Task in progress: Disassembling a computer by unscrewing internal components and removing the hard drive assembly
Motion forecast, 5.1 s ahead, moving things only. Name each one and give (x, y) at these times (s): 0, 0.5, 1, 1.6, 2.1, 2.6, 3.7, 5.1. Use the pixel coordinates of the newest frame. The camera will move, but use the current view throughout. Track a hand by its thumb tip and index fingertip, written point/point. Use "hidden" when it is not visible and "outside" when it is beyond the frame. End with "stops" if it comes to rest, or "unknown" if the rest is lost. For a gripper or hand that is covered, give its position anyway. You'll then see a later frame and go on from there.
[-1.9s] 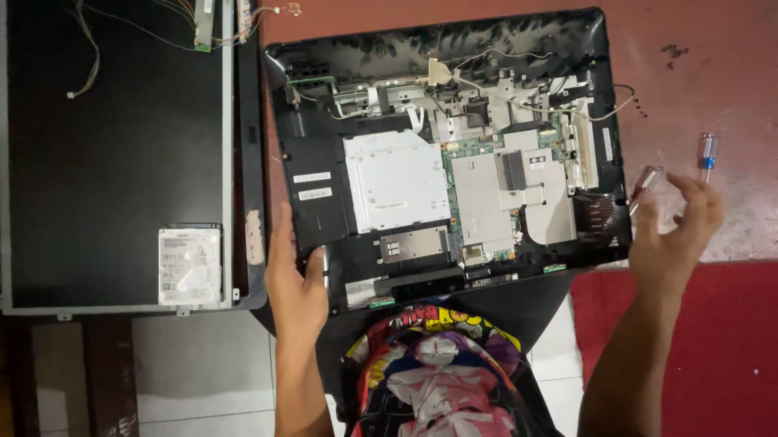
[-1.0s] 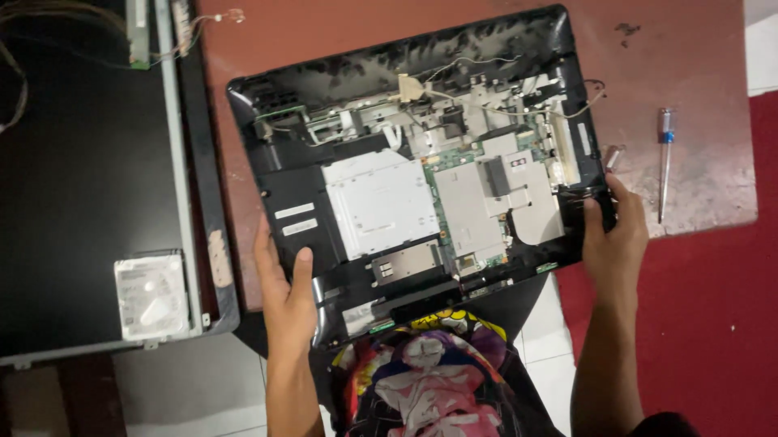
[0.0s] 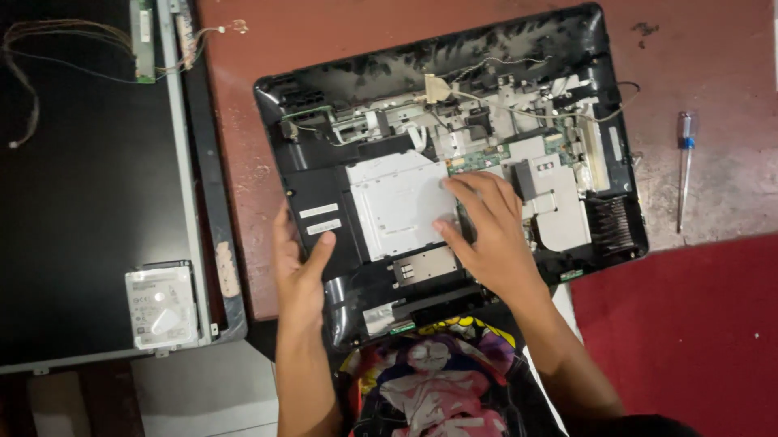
silver optical drive: (399, 204) (396, 204) (389, 206) (368, 212) (329, 223) (294, 230) (16, 330) (39, 320)
left hand: (321, 234)/(284, 199) (318, 229)/(289, 194) (321, 228)/(290, 194) (285, 242)/(271, 212) (284, 246)/(250, 211) (256, 254)/(234, 225) (44, 384)/outside (55, 379)/outside
right hand: (436, 222)/(446, 183) (432, 225)/(434, 191) (431, 226)/(430, 197) (417, 250)/(406, 217) (392, 281)/(373, 230) (379, 283)/(366, 223) (371, 281)/(358, 230) (371, 285)/(359, 229)

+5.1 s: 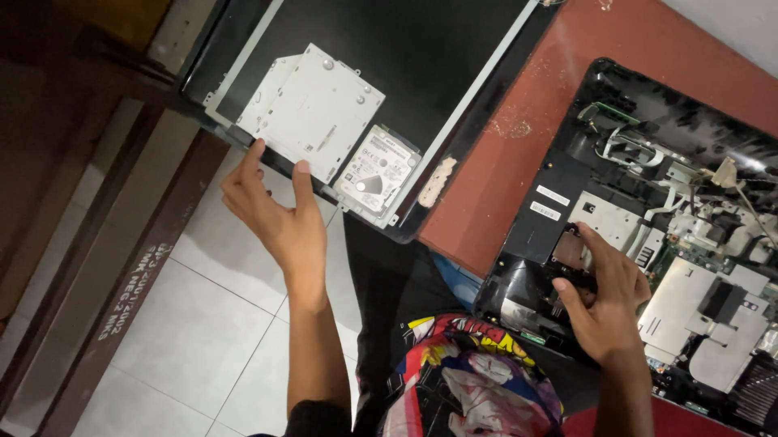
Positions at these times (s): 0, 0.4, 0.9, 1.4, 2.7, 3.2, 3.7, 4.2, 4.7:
silver optical drive: (311, 112) (312, 116) (313, 116) (319, 117) (348, 172) stops
left hand: (299, 166)/(261, 144) (302, 171)/(267, 148) (305, 172)/(277, 153) (312, 175)/(286, 157) (591, 270)/(590, 228) (596, 272)/(594, 226) (600, 272)/(595, 227) (590, 271)/(589, 226) (590, 275)/(588, 232)
right hand: (558, 283)/(580, 232) (559, 283)/(581, 231) (559, 281)/(582, 232) (564, 278)/(585, 229) (750, 348)/(763, 331) (734, 339)/(754, 327) (733, 340)/(741, 331) (729, 339)/(741, 328) (750, 363)/(761, 340)

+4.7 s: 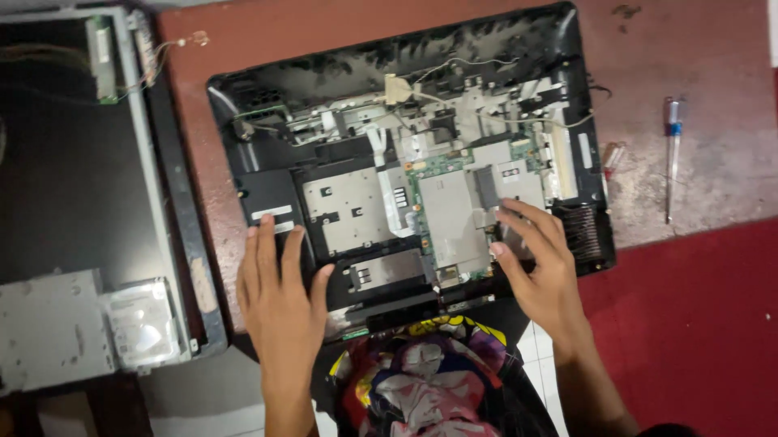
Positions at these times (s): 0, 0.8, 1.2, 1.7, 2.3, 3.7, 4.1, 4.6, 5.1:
red-handled screwdriver: (609, 168) (632, 179) (690, 155) (581, 160) (716, 143) (634, 155) stops
blue-handled screwdriver: (672, 153) (672, 153) (672, 153) (672, 153) (672, 153) (713, 200) (623, 230) (555, 143) (606, 136)
right hand: (500, 243)/(499, 216) (636, 146)/(647, 130) (717, 139)/(764, 105) (610, 146)/(640, 114) (709, 129)/(726, 110) (741, 174)/(750, 158) (648, 220)/(671, 206) (550, 139)/(579, 114) (658, 150)/(649, 108)

